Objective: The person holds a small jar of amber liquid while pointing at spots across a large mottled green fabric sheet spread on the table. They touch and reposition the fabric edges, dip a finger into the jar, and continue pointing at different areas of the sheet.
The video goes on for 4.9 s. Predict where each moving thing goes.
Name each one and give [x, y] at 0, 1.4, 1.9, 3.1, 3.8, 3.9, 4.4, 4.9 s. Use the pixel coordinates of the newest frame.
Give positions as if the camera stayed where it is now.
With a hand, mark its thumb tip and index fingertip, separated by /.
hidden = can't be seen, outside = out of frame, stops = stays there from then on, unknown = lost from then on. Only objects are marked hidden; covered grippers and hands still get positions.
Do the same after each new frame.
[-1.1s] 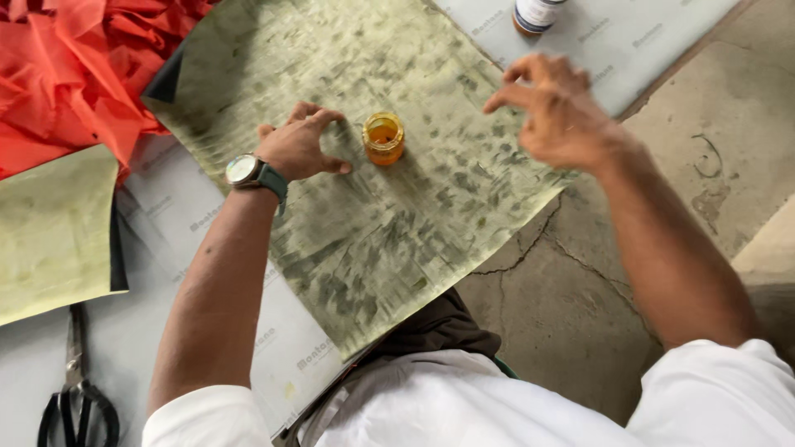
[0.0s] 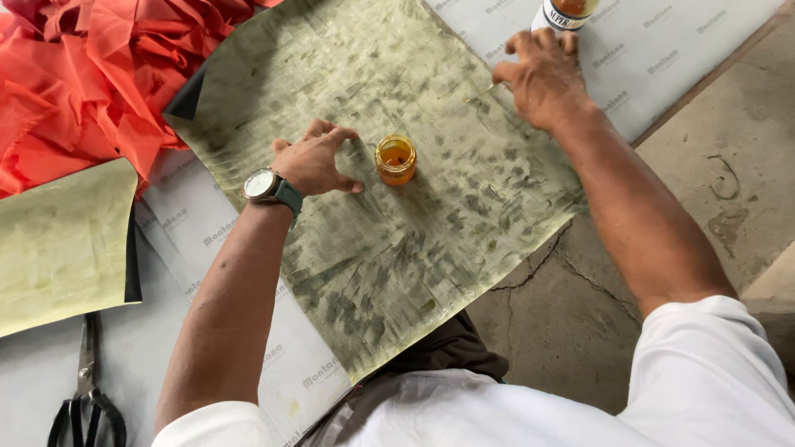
right hand: [515, 91]/[483, 89] [538, 149]/[523, 158] [419, 160]/[406, 141] [498, 100]/[457, 94] [464, 124]/[442, 145] [472, 126]/[435, 139] [433, 151]/[402, 159] [509, 114]/[464, 110]

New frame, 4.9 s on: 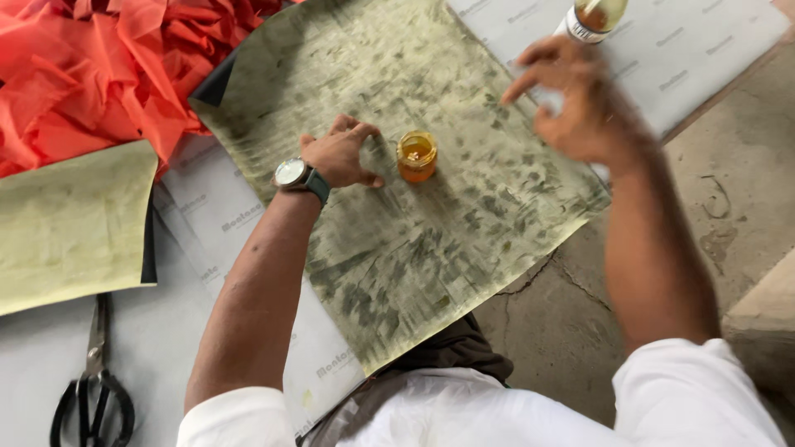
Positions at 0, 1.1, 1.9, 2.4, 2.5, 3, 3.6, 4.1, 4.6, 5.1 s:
right hand: [531, 120]/[489, 114] [505, 130]/[475, 141] [497, 148]/[452, 148] [434, 177]/[426, 160] [441, 170]/[433, 162] [477, 113]/[435, 109] [512, 152]/[467, 162] [539, 152]/[509, 152] [524, 129]/[477, 119] [590, 136]/[545, 120]

